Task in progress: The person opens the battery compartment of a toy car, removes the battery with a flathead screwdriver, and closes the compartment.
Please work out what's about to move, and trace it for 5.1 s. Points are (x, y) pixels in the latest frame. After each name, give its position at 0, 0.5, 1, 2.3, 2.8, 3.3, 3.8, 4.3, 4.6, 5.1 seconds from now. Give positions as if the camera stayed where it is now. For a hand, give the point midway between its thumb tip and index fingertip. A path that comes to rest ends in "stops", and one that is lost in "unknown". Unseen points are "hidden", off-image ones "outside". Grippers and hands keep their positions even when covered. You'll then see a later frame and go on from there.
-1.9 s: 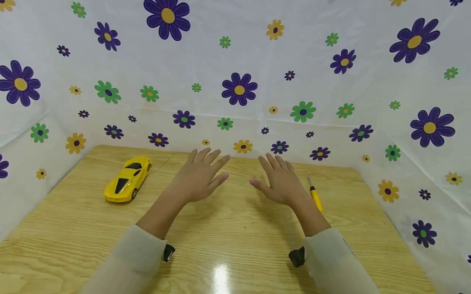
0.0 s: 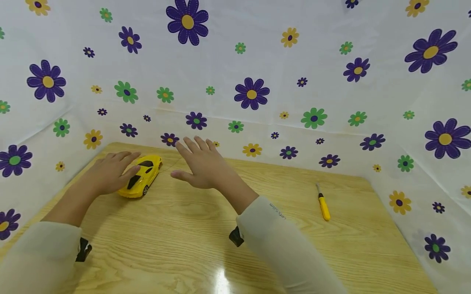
yellow toy car: (142, 175) (142, 175) (139, 174) (142, 175) (147, 176) (158, 175) (172, 176) (185, 179) (193, 180) (206, 183)
left hand: (146, 160) (140, 162) (139, 164) (139, 171) (145, 171) (155, 172) (169, 173) (180, 175) (188, 177) (200, 178)

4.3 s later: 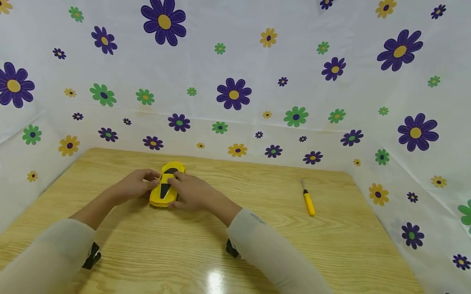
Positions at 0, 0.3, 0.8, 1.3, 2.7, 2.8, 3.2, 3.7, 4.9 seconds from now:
yellow toy car: (167, 183) (175, 184) (189, 186) (204, 188) (233, 194) stops
left hand: (165, 179) (172, 180) (185, 181) (199, 183) (226, 188) (226, 184) (229, 175) (234, 179) (226, 185)
right hand: (171, 191) (179, 192) (193, 194) (209, 196) (239, 202) (239, 202) (240, 203) stops

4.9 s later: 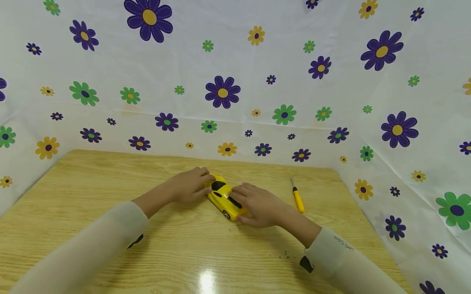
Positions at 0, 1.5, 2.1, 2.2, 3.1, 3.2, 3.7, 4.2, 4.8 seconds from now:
yellow toy car: (224, 197) (223, 201) (223, 201) (223, 201) (219, 201) (219, 201) (216, 202) (215, 200) (214, 197)
left hand: (216, 184) (207, 205) (210, 204) (209, 205) (204, 203) (203, 203) (199, 202) (197, 197) (198, 193)

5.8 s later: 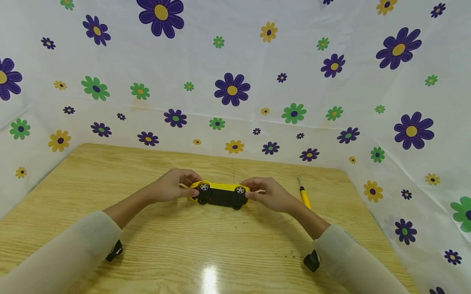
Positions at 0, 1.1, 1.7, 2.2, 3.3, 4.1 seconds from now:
left hand: (203, 188) (201, 181) (200, 179) (200, 180) (201, 175) (201, 173)
right hand: (244, 189) (243, 184) (242, 181) (241, 180) (242, 180) (237, 179)

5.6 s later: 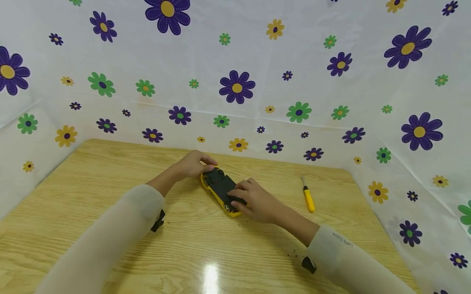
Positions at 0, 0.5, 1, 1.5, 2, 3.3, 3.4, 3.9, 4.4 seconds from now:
yellow toy car: (222, 189) (224, 192) (225, 192) (225, 192) (226, 194) (229, 212) stops
left hand: (218, 165) (221, 164) (221, 167) (220, 188) (221, 191) (223, 207) (224, 208) (227, 192) (220, 191)
right hand: (231, 199) (231, 203) (231, 203) (231, 204) (231, 208) (229, 232) stops

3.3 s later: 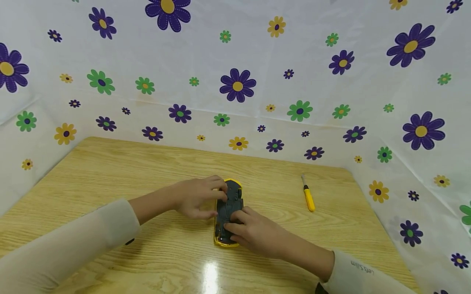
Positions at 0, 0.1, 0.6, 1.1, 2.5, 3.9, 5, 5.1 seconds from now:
left hand: (223, 206) (224, 207) (227, 191) (220, 190) (225, 202) (224, 204) (221, 199) (221, 199)
right hand: (229, 231) (229, 232) (229, 232) (229, 232) (230, 229) (238, 200) stops

